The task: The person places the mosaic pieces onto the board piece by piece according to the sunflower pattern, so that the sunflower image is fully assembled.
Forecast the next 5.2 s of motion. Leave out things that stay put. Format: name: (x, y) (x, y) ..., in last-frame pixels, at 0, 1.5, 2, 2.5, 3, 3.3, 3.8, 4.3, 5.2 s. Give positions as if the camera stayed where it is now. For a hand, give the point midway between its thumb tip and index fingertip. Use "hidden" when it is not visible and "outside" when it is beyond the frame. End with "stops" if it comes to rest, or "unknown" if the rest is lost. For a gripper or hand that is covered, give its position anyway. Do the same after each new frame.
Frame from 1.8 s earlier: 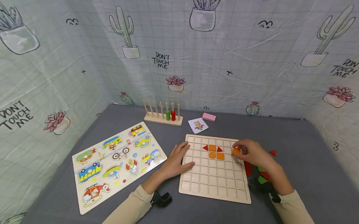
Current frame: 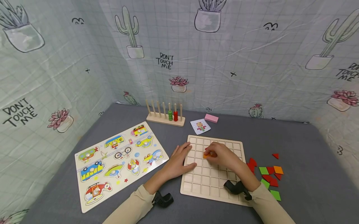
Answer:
orange square tile: (278, 170) hidden (278, 169) (278, 169) (277, 168) (276, 167) (274, 165) (260, 162) (226, 165)
right hand: (206, 157) (255, 159) (272, 168) (277, 171) (276, 170) (274, 169) (272, 166) (258, 163) (223, 169)

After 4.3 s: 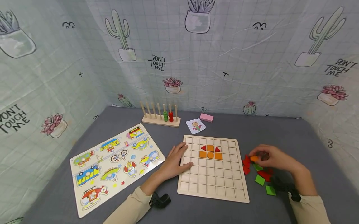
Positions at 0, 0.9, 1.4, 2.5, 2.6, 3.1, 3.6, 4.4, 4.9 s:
orange square tile: (255, 159) (222, 163) (212, 162) stops
right hand: (253, 160) (219, 167) (212, 166) (227, 159) (232, 158) (253, 154) (264, 155) (269, 153) (264, 153)

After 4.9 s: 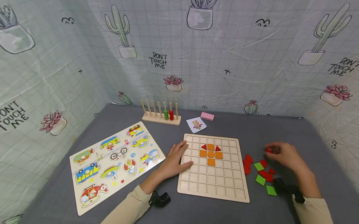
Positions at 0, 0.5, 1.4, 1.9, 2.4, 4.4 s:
red triangle tile: (269, 150) (251, 150) (223, 162) (219, 162) stops
right hand: (265, 153) (247, 154) (220, 165) (216, 166) (217, 164) (271, 173)

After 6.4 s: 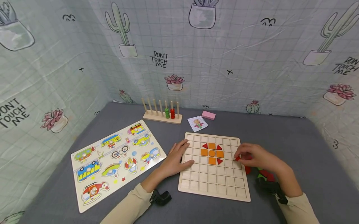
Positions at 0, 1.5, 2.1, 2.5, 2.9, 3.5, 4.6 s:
red triangle tile: (238, 159) (206, 161) stops
right hand: (236, 162) (205, 164) (204, 164) (204, 163) (205, 163) (222, 163) (257, 168)

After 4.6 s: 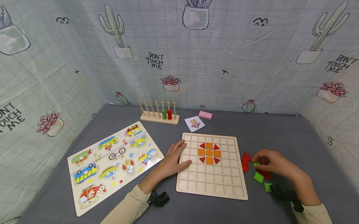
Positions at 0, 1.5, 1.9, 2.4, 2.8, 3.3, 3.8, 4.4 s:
green square tile: (256, 164) (255, 163) (255, 162) (249, 162) (235, 165) (219, 171) (213, 169) (210, 168)
right hand: (253, 166) (251, 163) (253, 165) (246, 165) (231, 168) (215, 176) (212, 173) (210, 172)

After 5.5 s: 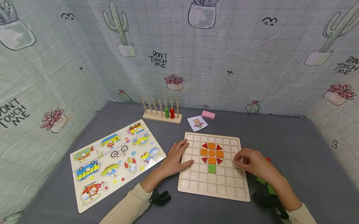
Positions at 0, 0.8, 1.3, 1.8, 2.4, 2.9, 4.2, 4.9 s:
red quarter-circle tile: hidden (249, 154) (249, 154) (250, 154) (235, 161) (223, 169) (220, 171) (220, 171)
right hand: (234, 164) (246, 157) (247, 157) (247, 157) (232, 164) (221, 172) (237, 164) (247, 165)

